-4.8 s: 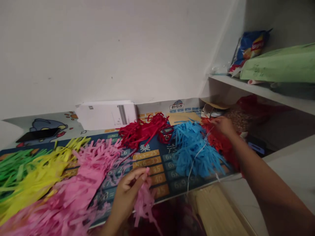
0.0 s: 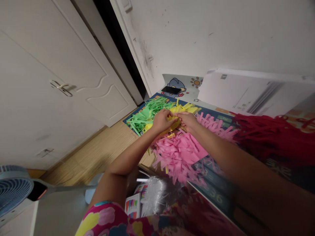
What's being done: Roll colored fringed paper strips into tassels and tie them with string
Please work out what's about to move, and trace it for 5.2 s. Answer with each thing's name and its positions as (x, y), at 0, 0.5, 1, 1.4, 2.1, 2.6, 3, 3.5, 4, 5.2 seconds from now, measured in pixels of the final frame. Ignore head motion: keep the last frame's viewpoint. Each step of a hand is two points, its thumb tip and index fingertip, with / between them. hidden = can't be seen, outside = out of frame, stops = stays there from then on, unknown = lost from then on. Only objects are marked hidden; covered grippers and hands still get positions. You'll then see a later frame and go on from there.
yellow fringed paper strip: (170, 123) (172, 122) (158, 113) (153, 92) (280, 135) outside (296, 211) (312, 227) (306, 235) (293, 221)
left hand: (175, 119)/(172, 117) (169, 117)/(169, 119) (153, 91)/(153, 89) (152, 39)/(151, 38) outside/(310, 158) outside outside (276, 207)/(288, 207) outside (274, 199)/(260, 198)
right hand: (174, 114)/(178, 116) (174, 117)/(172, 117) unknown

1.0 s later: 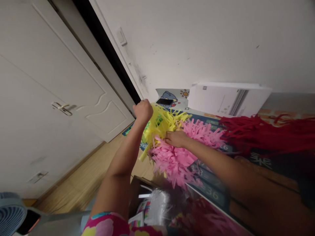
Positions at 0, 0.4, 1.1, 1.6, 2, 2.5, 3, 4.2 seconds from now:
yellow fringed paper strip: (154, 123) (148, 105) (234, 127) (300, 193) (277, 195) (292, 207) (289, 216) (280, 206)
left hand: (148, 104)/(148, 103) (143, 69)/(143, 67) (253, 144)/(249, 140) (288, 204)/(308, 207) outside/(312, 235) (263, 195)/(272, 193) outside/(296, 235) (262, 188)/(251, 190)

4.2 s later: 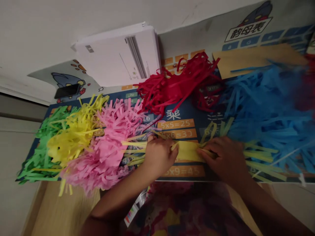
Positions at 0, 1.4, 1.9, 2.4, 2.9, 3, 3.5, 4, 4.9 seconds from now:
yellow fringed paper strip: (187, 151) (188, 153) (186, 148) (185, 148) (189, 151) (187, 150) (183, 147) stops
left hand: (176, 145)/(171, 151) (175, 156)/(175, 154) (173, 148)/(168, 153) (172, 145)/(168, 143) (178, 156)/(175, 151) (175, 153)/(175, 149) (172, 150)/(170, 150) (170, 145)/(167, 147) (179, 149)/(177, 146)
right hand: (199, 146)/(205, 154) (203, 152)/(198, 155) (199, 146)/(202, 150) (199, 143)/(205, 146) (200, 148)/(201, 150) (198, 153)/(200, 153) (195, 147)/(195, 150) (197, 142)/(199, 144) (188, 147)/(188, 149)

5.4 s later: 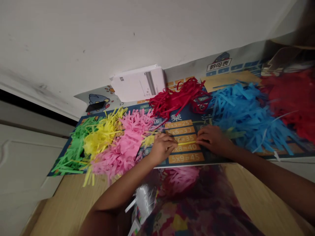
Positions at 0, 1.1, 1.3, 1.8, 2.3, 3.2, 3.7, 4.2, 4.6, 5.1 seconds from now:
yellow fringed paper strip: (186, 143) (200, 170) (214, 204) (193, 189) (179, 181) (182, 182) (186, 174) (183, 176) (181, 177) (192, 174)
left hand: (177, 145)/(177, 147) (188, 177)/(197, 172) (194, 185)/(202, 182) (194, 171)/(199, 168) (179, 151)/(181, 156) (187, 156)/(188, 157) (192, 157)/(194, 156) (194, 162)/(192, 154) (195, 163)/(193, 157) (198, 160)/(201, 160)
right hand: (196, 141)/(196, 142) (197, 169)/(195, 168) unknown

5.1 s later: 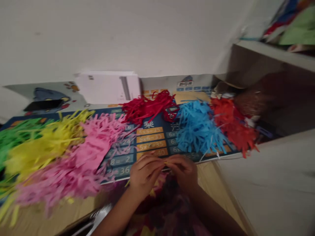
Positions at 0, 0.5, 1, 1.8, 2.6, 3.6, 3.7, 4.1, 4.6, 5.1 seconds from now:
yellow fringed paper strip: (157, 180) (167, 168) (162, 169) (162, 171) (167, 168) (164, 170) (166, 170) (164, 175) (151, 199) (150, 194)
thin white string: (212, 139) (212, 139) (212, 139) (212, 139) (212, 139) (212, 139) (213, 138) (208, 139) (186, 158) (181, 156)
left hand: (164, 166)/(166, 165) (173, 156)/(174, 157) (170, 156)/(171, 156) (168, 159)/(170, 157) (171, 160)/(173, 157) (171, 157)/(171, 160) (172, 157)/(174, 159) (175, 159)/(174, 161) (169, 178)/(165, 182) (158, 175)/(158, 173)
right hand: (168, 163)/(166, 164) (178, 156)/(175, 156) (174, 156)/(172, 155) (174, 158)/(172, 157) (178, 158)/(175, 157) (218, 134)/(214, 135) (227, 125)/(225, 130) (207, 144)/(205, 147) (208, 140)/(205, 142) (199, 147)/(199, 150)

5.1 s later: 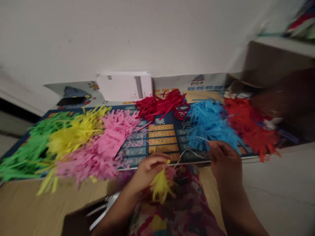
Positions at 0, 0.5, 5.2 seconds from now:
yellow fringed paper strip: (161, 182) (153, 176) hidden
thin white string: (190, 151) (163, 157) hidden
left hand: (169, 165)/(168, 164) (158, 155)/(155, 153) (23, 148)/(4, 148)
right hand: (209, 142)/(209, 146) (168, 157)/(167, 159) unknown

